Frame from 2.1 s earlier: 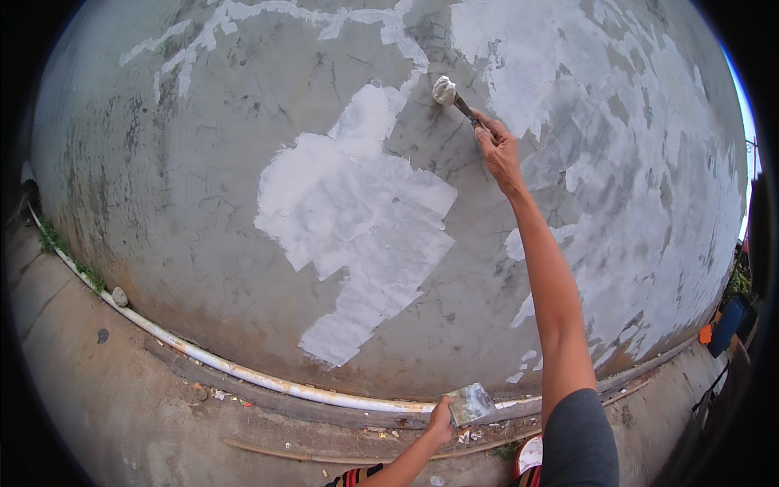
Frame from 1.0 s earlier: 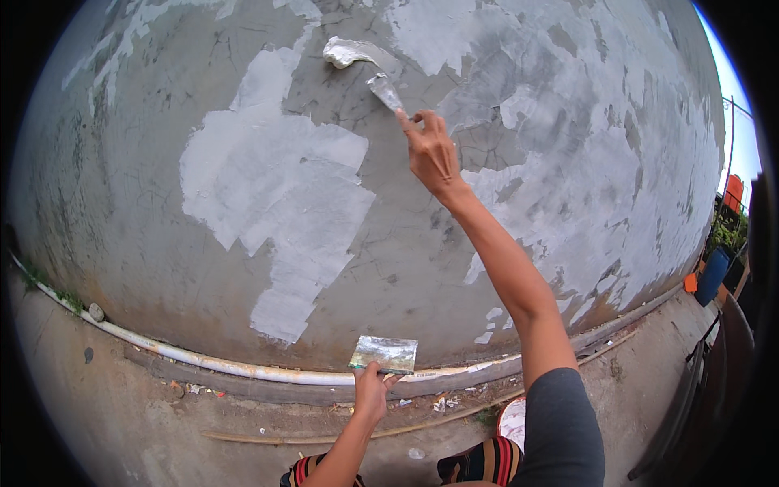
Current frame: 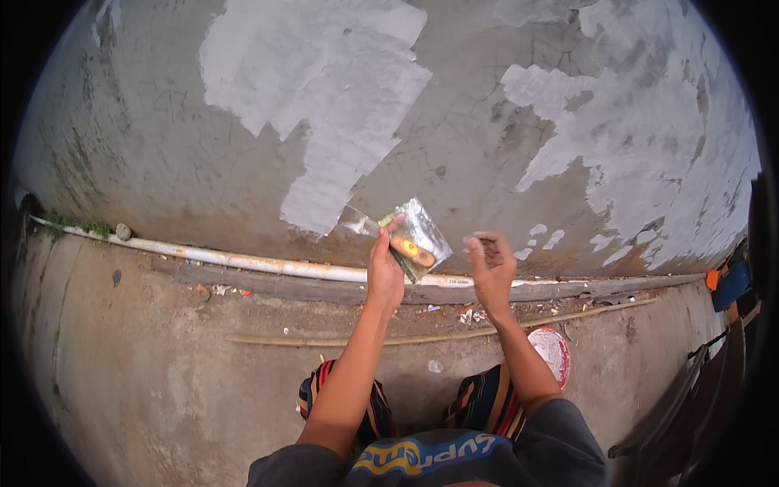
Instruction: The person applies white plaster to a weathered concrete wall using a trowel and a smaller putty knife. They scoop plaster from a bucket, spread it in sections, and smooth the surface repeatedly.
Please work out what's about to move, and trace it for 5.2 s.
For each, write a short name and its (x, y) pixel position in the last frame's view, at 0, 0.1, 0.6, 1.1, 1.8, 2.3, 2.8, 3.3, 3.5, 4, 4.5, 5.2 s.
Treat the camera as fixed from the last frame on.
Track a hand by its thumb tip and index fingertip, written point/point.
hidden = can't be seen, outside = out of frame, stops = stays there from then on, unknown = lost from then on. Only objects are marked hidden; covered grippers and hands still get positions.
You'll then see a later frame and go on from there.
narrow putty knife with yellow wooden handle: (387, 236) (382, 236) (410, 239) (391, 236) (393, 237) (382, 237) (394, 244) (411, 247) (409, 248) (403, 246) (400, 247) (421, 254)
wide metal scraper trowel with green grip: (416, 240) (411, 233) (444, 215) outside outside outside outside outside outside outside outside outside
left hand: (384, 223)/(406, 213) (371, 226)/(393, 211) (405, 228)/(432, 218) (384, 226)/(409, 214) (387, 228)/(416, 222) (378, 229)/(406, 225) (389, 232)/(418, 231) (406, 236)/(433, 239) (404, 237)/(430, 241) (400, 235)/(426, 237) (397, 237)/(423, 240) (420, 243)/(442, 249)
right hand: (460, 243)/(465, 231) (458, 270)/(453, 262) (454, 230)/(447, 226) outside outside outside outside outside outside outside outside outside

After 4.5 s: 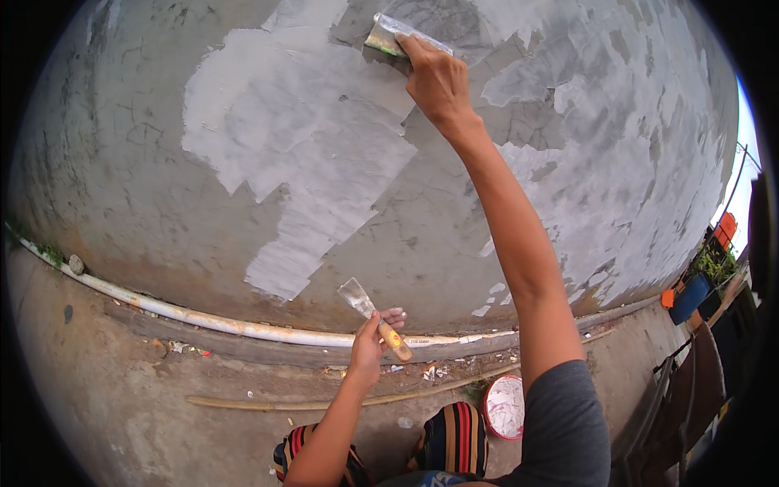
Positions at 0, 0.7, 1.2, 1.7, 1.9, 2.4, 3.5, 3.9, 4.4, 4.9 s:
narrow putty knife with yellow wooden handle: (376, 319) (395, 324) (394, 324) (389, 326) (396, 326) (399, 328) (394, 327) (395, 327) (403, 331) (403, 330)
wide metal scraper trowel with green grip: (404, 40) (506, 54) (526, 71) (468, 55) (446, 135) (543, 40) (461, 145) (542, 103) (550, 123) (485, 152)
left hand: (374, 309)/(397, 311) (395, 314)/(414, 319) (396, 315)/(415, 320) (389, 317)/(409, 321) (398, 317)/(416, 322) (401, 319)/(417, 324) (397, 319)/(412, 324) (394, 319)/(411, 324) (403, 322)/(421, 328) (406, 321)/(422, 327)
right hand: (419, 60)/(399, 39) (508, 78)/(505, 48) (536, 83)/(532, 68) (485, 79)/(474, 54) (461, 144)/(442, 127) (551, 59)/(548, 40) (484, 147)/(472, 128) (531, 126)/(538, 99) (551, 137)/(552, 124) (494, 172)/(491, 146)

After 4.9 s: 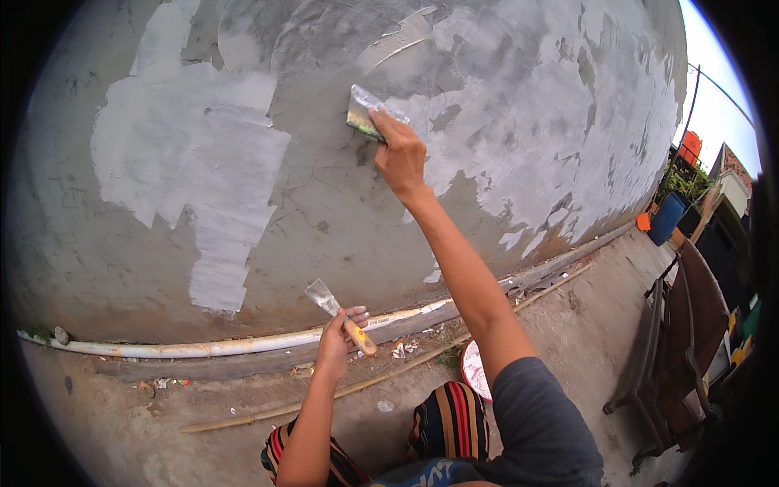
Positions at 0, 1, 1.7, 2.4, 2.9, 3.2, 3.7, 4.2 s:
wide metal scraper trowel with green grip: (374, 116) (401, 82) (379, 118) (368, 93) (490, 69) (393, 114) (436, 71) (496, 76)
right hand: (390, 134)/(377, 107) (425, 90)/(418, 73) (406, 125)/(397, 104) (393, 110)/(378, 93) (492, 79)/(493, 69) (414, 128)/(407, 110) (424, 93)/(442, 65) (492, 90)/(495, 77)

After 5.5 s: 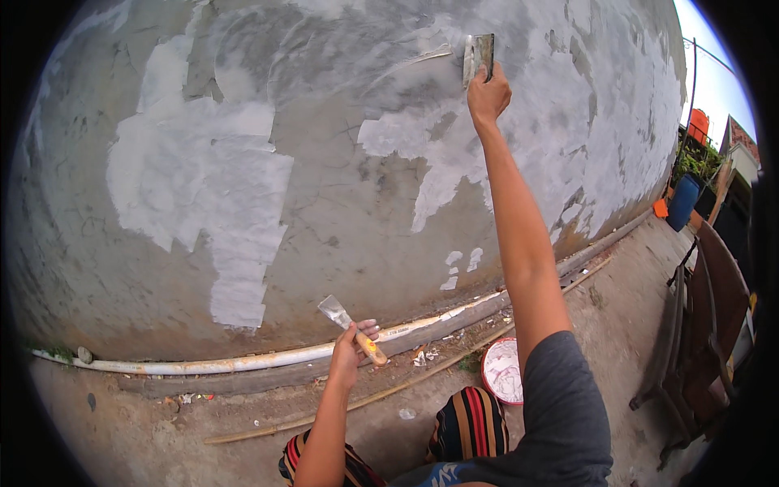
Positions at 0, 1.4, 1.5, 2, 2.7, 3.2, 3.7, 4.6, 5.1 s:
wide metal scraper trowel with green grip: (478, 60) (410, 138) (463, 101) (372, 165) (374, 155) (394, 172) (498, 129) (397, 135) (441, 102)
right hand: (482, 67)/(484, 62) (430, 155)/(420, 135) (464, 114)/(457, 96) (404, 166)/(390, 152) (408, 163)/(393, 144) (413, 188)/(402, 165) (497, 143)/(500, 136) (407, 152)/(409, 139) (440, 121)/(442, 103)

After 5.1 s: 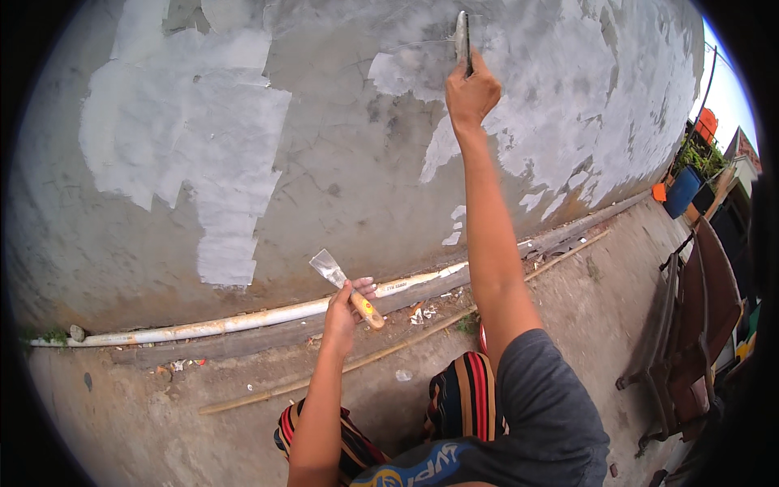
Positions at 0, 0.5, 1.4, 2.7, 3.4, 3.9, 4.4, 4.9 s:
wide metal scraper trowel with green grip: (464, 43) (364, 16) (350, 162) (347, 62) (366, 42) (460, 5) outside (328, 129)
right hand: (461, 63)/(464, 45) (368, 24)/(365, 22) (387, 170)/(373, 147) (376, 86)/(350, 56) (384, 67)/(364, 38) (461, 24)/(468, 9) (369, 27)/(371, 1) (358, 108)/(323, 104)

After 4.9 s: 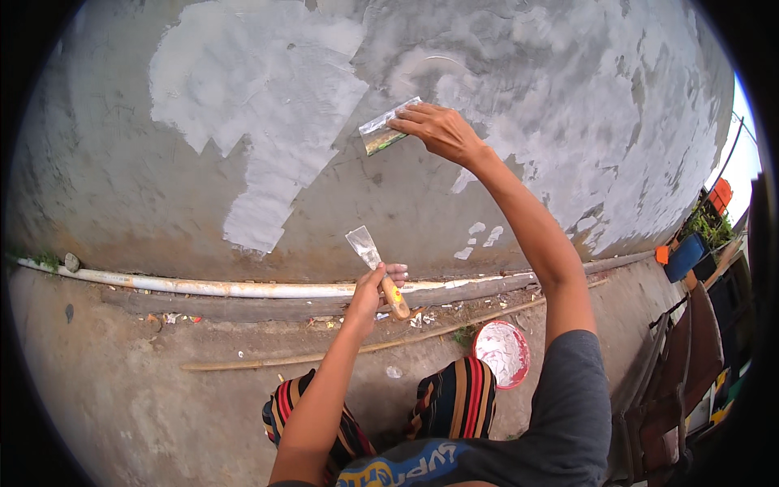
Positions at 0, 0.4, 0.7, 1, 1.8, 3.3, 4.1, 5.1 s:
narrow putty knife with yellow wooden handle: (380, 273) (377, 272) (378, 270) (376, 271) (376, 270) (376, 271) (396, 280) (388, 279)
wide metal scraper trowel with green grip: (391, 125) (489, 64) (376, 81) (376, 113) (435, 30) (505, 31) (462, 33) (450, 61)
left hand: (379, 262)/(400, 269) (377, 261)/(398, 268) (379, 260)/(400, 267) (377, 260)/(398, 267) (378, 259)/(399, 268) (378, 262)/(398, 269) (399, 273)/(416, 282) (389, 270)/(406, 279)
right hand: (420, 114)/(393, 103) (483, 78)/(493, 63) (394, 108)/(382, 83) (412, 120)/(392, 101) (458, 49)/(439, 31) (513, 65)/(511, 38) (490, 55)/(480, 34) (466, 86)/(446, 59)

